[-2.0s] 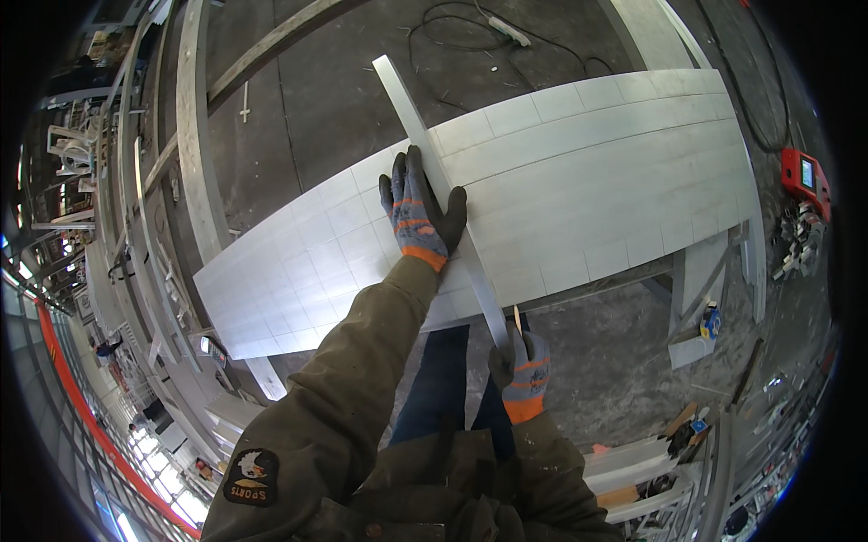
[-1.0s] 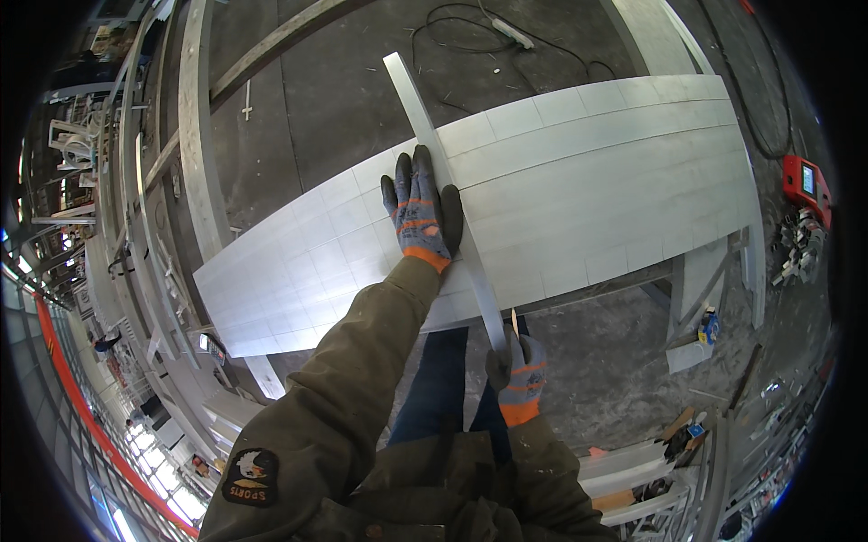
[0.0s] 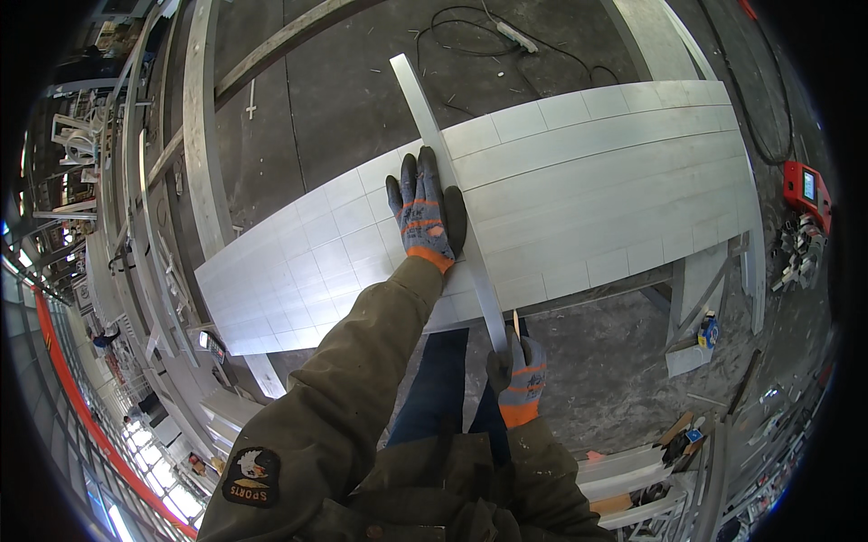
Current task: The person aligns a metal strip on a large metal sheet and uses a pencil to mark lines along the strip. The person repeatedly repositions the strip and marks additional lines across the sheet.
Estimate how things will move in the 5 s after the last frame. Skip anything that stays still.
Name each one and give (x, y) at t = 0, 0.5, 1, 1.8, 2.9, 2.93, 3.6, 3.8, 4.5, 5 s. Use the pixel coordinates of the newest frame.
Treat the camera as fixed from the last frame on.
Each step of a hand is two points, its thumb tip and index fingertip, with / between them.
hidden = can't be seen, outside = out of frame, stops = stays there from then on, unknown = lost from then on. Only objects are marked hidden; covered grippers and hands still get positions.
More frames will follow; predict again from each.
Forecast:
long narrow metal strip: (452, 184) (453, 185) (452, 184) (454, 181) (455, 191) (455, 191) (492, 187) (490, 186) (481, 184) (481, 184)
wooden pencil: (517, 325) (517, 325) (520, 325) (467, 171) (525, 320) (527, 321) (559, 323) stops
right hand: (491, 360)/(508, 331) (491, 357)/(510, 330) (499, 358)/(516, 332) (488, 196)/(478, 170) (492, 363)/(510, 333) (493, 363)/(511, 333) (531, 358)/(549, 328) (528, 359)/(546, 328) stops

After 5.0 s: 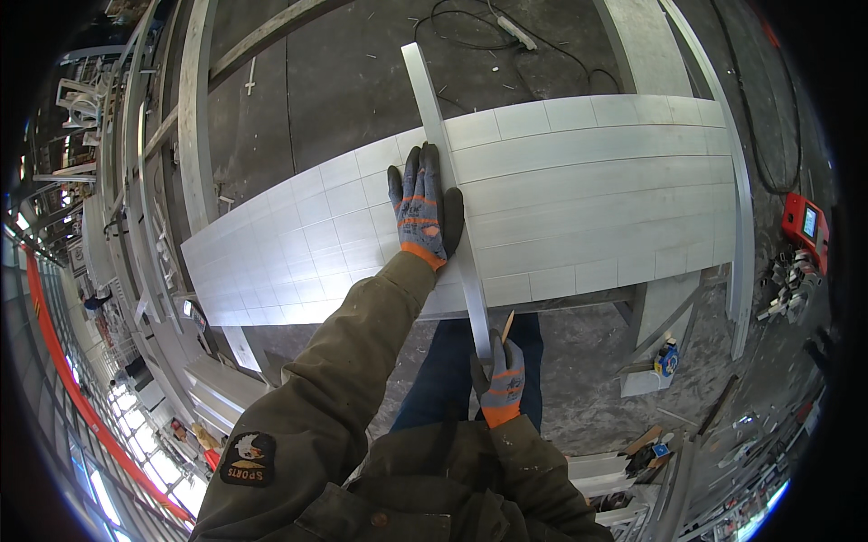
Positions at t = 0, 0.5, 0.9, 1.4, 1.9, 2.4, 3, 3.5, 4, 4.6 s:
wooden pencil: (507, 327) (508, 326) (523, 283) (471, 172) (470, 171) (468, 168) (473, 172) (484, 200) (488, 183) (479, 187)
right hand: (474, 360)/(493, 331) (473, 359)/(493, 330) (507, 320)/(515, 292) (493, 215)/(482, 170) (493, 209)/(482, 171) (488, 189)/(483, 176) (485, 187)/(482, 178) (502, 218)/(497, 213) (500, 204)/(497, 187) (503, 220)/(489, 188)

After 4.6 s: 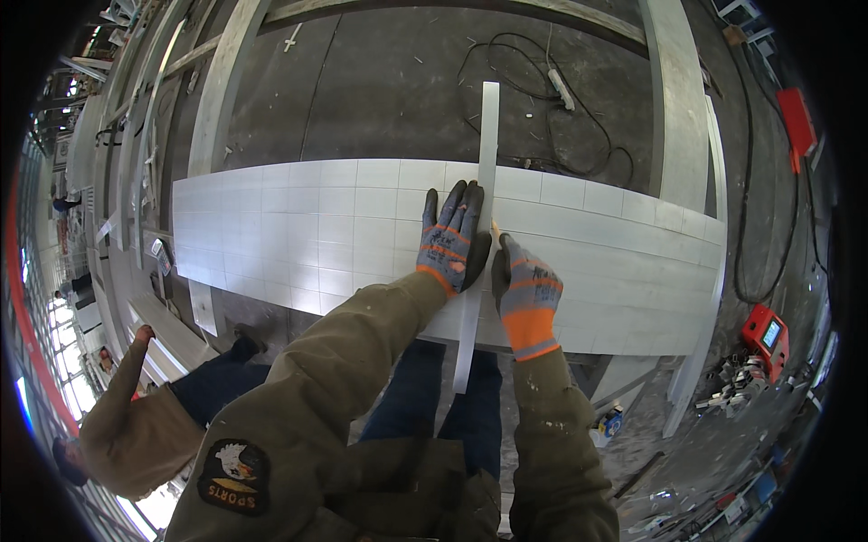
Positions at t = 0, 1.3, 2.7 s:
long narrow metal strip: (486, 218) (511, 233) (506, 228)
wooden pencil: (498, 232) (511, 359) (507, 359)
left hand: (484, 238)/(475, 188) (523, 238)/(511, 182) (519, 237)/(509, 184)
right hand: (509, 268)/(506, 236) (479, 385)/(501, 365) (476, 385)/(497, 363)

